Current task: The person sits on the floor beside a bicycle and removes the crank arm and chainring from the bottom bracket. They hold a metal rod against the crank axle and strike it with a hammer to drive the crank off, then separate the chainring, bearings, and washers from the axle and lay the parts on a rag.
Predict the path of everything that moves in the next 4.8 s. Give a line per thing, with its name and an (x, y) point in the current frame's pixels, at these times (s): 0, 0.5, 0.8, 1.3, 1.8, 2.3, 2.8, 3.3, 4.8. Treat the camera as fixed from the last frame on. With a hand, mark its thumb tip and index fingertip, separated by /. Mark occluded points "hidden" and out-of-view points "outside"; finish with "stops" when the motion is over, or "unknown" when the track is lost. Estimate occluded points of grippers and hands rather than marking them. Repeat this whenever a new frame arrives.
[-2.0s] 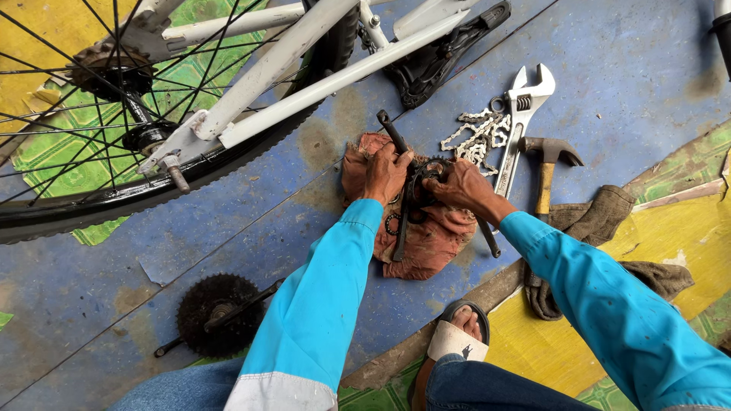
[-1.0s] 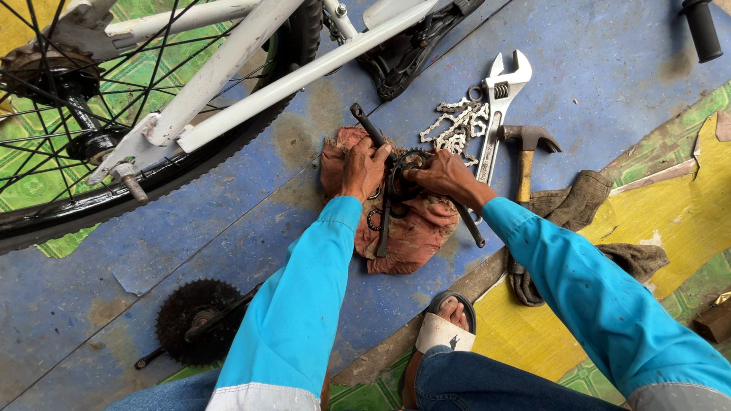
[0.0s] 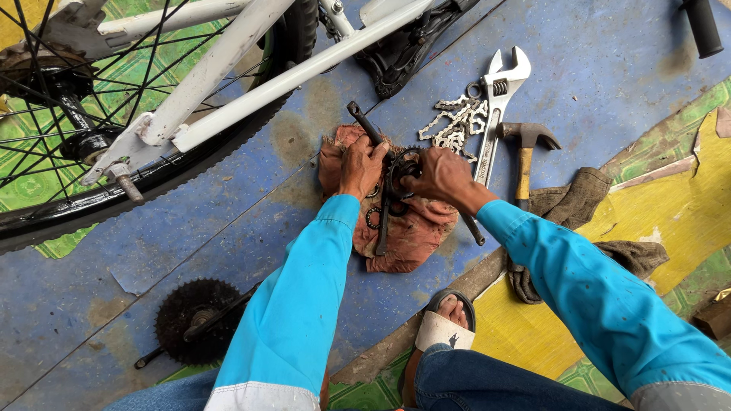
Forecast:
right hand: (401, 181)/(432, 175) (392, 172)/(421, 172) (400, 178)/(429, 173) (395, 175)/(428, 175) (403, 183)/(424, 171) (394, 174)/(406, 156) (416, 178)/(414, 161) (396, 170)/(413, 172) (402, 186)/(438, 171)

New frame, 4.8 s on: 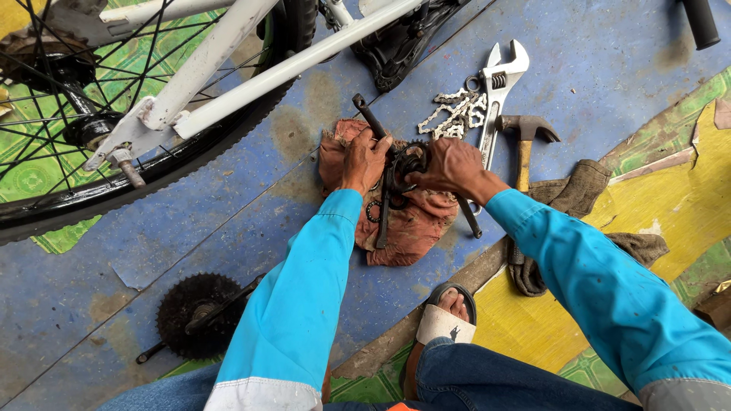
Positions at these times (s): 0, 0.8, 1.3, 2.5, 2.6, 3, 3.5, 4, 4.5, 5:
black one-piece crank with small chainring: (400, 159) (400, 159) (399, 159) (403, 156) (408, 156) (430, 118) (402, 122) (409, 124) (417, 125) (416, 124)
left hand: (392, 136)/(384, 136) (393, 135)/(385, 135) (393, 135)/(385, 135) (394, 130)/(385, 136) (401, 129)/(392, 134) (426, 82)/(406, 84) (388, 93)/(377, 95) (407, 94)/(386, 103) (416, 99)/(390, 105) (417, 100)/(397, 101)
right hand: (402, 181)/(437, 165) (392, 181)/(421, 164) (400, 183)/(423, 154) (401, 181)/(413, 153) (409, 183)/(428, 165) (426, 146)/(440, 114) (404, 136)/(412, 110) (408, 122)/(404, 140) (411, 145)/(427, 114) (430, 109)/(424, 129)

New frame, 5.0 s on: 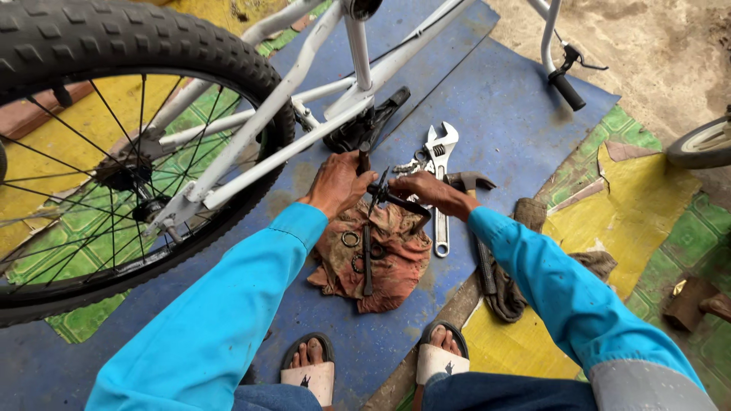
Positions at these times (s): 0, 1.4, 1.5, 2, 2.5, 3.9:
black one-piece crank with small chainring: (378, 191) (376, 191) (375, 191) (376, 192) (376, 192) (352, 176)
dark metal bearing ring: hidden (404, 201) (406, 201) (407, 204) (425, 210) (410, 238)
left hand: (374, 173)/(360, 177) (371, 174)/(356, 181) (372, 173)/(358, 181) (374, 173)/(360, 179) (373, 174)/(358, 180) (343, 147)/(327, 156)
right hand: (386, 179)/(387, 195) (397, 211)/(398, 193) (398, 210)/(401, 193) (391, 217)/(399, 193) (404, 218)/(417, 198) (410, 247)/(423, 212)

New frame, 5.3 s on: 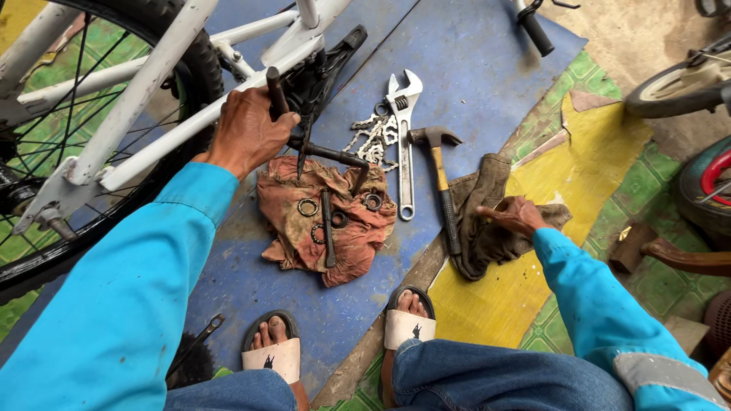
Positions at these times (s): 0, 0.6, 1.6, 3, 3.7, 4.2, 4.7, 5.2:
dark metal bearing ring: hidden hidden hidden hidden (341, 159) (342, 160) (361, 163) (362, 162)
dark brown rag: (493, 223) (494, 219) (457, 210) stops
right hand: (477, 211)/(499, 212) (495, 188)/(504, 194) (426, 161)/(429, 144) (307, 168)/(315, 146) (324, 169)/(326, 145) (347, 173)/(349, 147) (356, 175)/(361, 152) (358, 175)/(360, 147)

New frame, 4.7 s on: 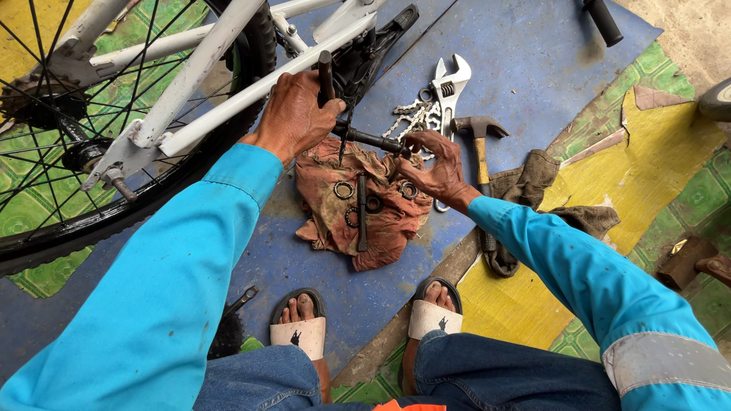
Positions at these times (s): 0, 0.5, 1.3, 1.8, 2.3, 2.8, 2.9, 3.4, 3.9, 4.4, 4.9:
dark metal bearing ring: (407, 148) (409, 148) (410, 148) (408, 166) (408, 189) (391, 190) stops
dark brown rag: (532, 196) (532, 196) (532, 196) (532, 196) (532, 196) (532, 196) (532, 196) (539, 216) (532, 219) (527, 231) (527, 231)
left hand: (340, 105)/(321, 112) (342, 106)/(322, 114) (342, 106)/(323, 112) (339, 105)/(319, 114) (330, 80)/(315, 80) (334, 100)/(318, 104) (336, 99)/(316, 100) (332, 97)/(314, 104) (332, 96)/(317, 99) (332, 104)/(317, 102) (338, 107)/(325, 107)
right hand: (398, 161)/(404, 138) (399, 162)/(405, 133) (397, 162)/(402, 141) (398, 179)/(402, 157) (394, 189)/(400, 171) (407, 190)/(413, 167) (446, 166)/(452, 147) (513, 192)/(541, 177) (505, 186)/(515, 187) (339, 180)/(367, 79) (327, 166)/(344, 85)

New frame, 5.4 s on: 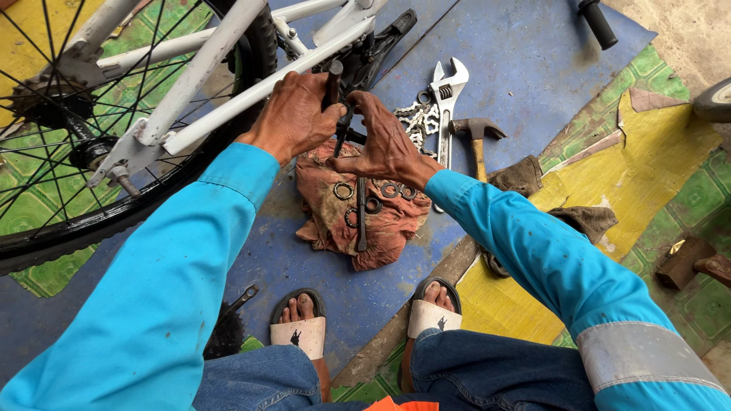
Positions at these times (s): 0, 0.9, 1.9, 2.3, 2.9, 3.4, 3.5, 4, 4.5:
black one-piece crank with small chainring: (344, 131) (346, 133) (384, 181) (385, 178) (383, 175) (379, 168) (381, 168) (384, 160) (379, 135)
claw hammer with yellow and black handle: (479, 159) (479, 159) (488, 148) (468, 128) (449, 146) (461, 144) (473, 122) stops
left hand: (340, 108)/(326, 112) (342, 113)/(330, 110) (380, 200)/(390, 178) (382, 196)/(402, 168) (372, 188)/(405, 162) (368, 183)/(397, 153) (366, 182)/(394, 161) (383, 173)/(386, 150) (388, 128)/(384, 111)
right hand: (328, 166)/(346, 94) (485, 177)/(498, 173) (482, 166)/(492, 164) (464, 153)/(467, 157) (458, 162)/(462, 157) (476, 163)/(478, 152) (484, 145)/(488, 136) (491, 150)/(494, 142) (477, 150)/(482, 141)

